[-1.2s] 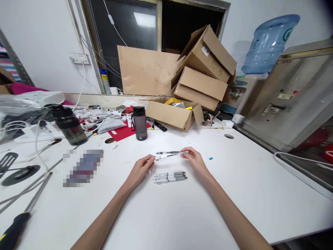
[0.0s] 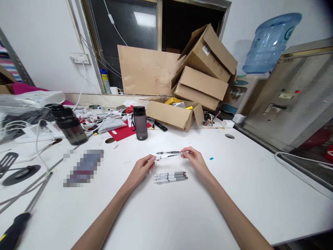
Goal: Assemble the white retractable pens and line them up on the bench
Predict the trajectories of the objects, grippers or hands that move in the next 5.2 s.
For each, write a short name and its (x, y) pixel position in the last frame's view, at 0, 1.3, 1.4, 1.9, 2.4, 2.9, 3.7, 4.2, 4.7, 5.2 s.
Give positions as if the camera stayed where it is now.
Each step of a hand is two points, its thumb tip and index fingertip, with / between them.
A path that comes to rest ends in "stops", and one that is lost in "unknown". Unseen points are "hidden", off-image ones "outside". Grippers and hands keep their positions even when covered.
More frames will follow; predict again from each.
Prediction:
white retractable pen with grey grip: (164, 156) (165, 157) (165, 158) (166, 161) (168, 161) (168, 160) (169, 161) (169, 161) (162, 157) (150, 163)
left hand: (156, 157)/(155, 166) (157, 158)/(156, 167) (157, 158)/(156, 167) (159, 160)/(155, 170) (159, 160)/(156, 170) (159, 159)/(155, 170) (160, 160)/(158, 170) (159, 160)/(158, 169) (157, 156)/(158, 155) (154, 153)/(158, 150)
right hand: (183, 152)/(182, 152) (181, 153)/(180, 154) (179, 155)/(178, 155) (176, 159)/(174, 159) (178, 156)/(175, 158) (179, 157)/(175, 157) (180, 156)/(176, 159) (179, 157)/(175, 160) (173, 160)/(172, 162) (160, 149)/(157, 150)

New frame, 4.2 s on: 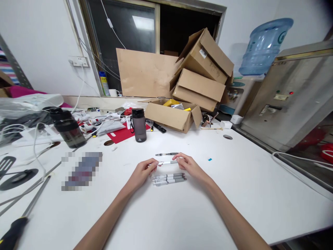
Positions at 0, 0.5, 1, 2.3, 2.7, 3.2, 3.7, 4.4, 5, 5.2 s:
white retractable pen with grey grip: (168, 162) (161, 159) (149, 166) (184, 152) stops
left hand: (158, 162)/(157, 171) (156, 158)/(157, 157) (153, 155)/(157, 152) (153, 159)/(155, 165) (154, 160)/(156, 166) stops
right hand: (177, 158)/(173, 161) (172, 161)/(171, 164) (159, 151)/(156, 152) (193, 140)/(193, 147) (193, 140)/(193, 147) (196, 139)/(194, 147) stops

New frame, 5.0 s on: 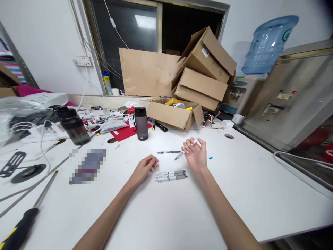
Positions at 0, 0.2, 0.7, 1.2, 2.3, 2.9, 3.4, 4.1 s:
white retractable pen with grey grip: (186, 149) (187, 149) (166, 160) (166, 156) (170, 172) stops
black and clear pen: (169, 152) (169, 152) (169, 152) (169, 152) (169, 152) (169, 152) (173, 153) (168, 162)
left hand: (157, 159)/(158, 164) (156, 159)/(158, 164) (161, 161)/(162, 159) (157, 157)/(158, 157) (159, 170)/(160, 172) (155, 153)/(157, 152) (153, 153)/(156, 151) (161, 163)/(161, 160)
right hand: (196, 137)/(196, 145) (196, 137)/(195, 145) (170, 159)/(167, 159) (176, 153)/(176, 155) (178, 169)/(177, 170) (184, 154)/(181, 150) (183, 154)/(181, 150) (171, 161)/(170, 165)

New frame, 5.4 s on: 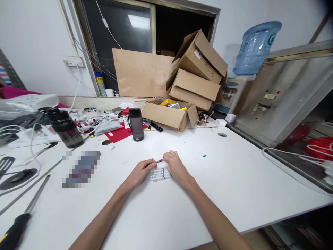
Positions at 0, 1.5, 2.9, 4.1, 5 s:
left hand: (156, 163)/(156, 170) (156, 161)/(159, 164) stops
right hand: (167, 159)/(164, 164) (163, 161)/(161, 160) (166, 155)/(164, 152) (174, 148)/(172, 147) (167, 157)/(167, 163)

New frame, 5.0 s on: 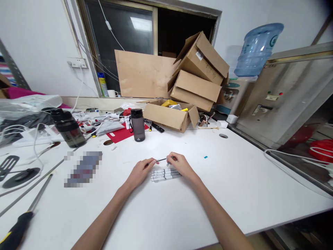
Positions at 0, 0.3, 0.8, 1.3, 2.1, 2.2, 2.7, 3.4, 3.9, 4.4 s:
thin black ink refill: (162, 160) (164, 157) (174, 145) (171, 146) (172, 146) (172, 146) (173, 149) (171, 145) stops
right hand: (169, 158)/(168, 163) (171, 155)/(171, 160) (180, 146)/(180, 149) (178, 147)/(177, 147) (179, 146)/(178, 150) (179, 145)/(178, 151) (182, 143)/(180, 154) (179, 146)/(179, 149) (178, 148)/(177, 147) (179, 145)/(179, 151)

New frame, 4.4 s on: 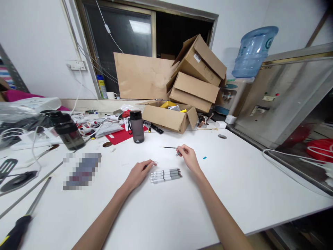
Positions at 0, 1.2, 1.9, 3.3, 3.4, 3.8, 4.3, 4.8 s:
thin black ink refill: (170, 147) (168, 151) (162, 157) (161, 156) (161, 156) (161, 157) hidden hidden
left hand: (153, 163)/(157, 167) (150, 158)/(152, 160) (154, 161)/(156, 162) (153, 159)/(153, 160) (153, 160)/(153, 160) (154, 160)/(154, 160) (156, 161)/(157, 162) (157, 162)/(158, 163)
right hand: (178, 146)/(178, 152) (177, 149)/(176, 150) (170, 155)/(169, 155) (174, 150)/(173, 150) (174, 150)/(173, 150) (171, 152)/(170, 152) (166, 158)/(165, 157) (168, 156)/(164, 159)

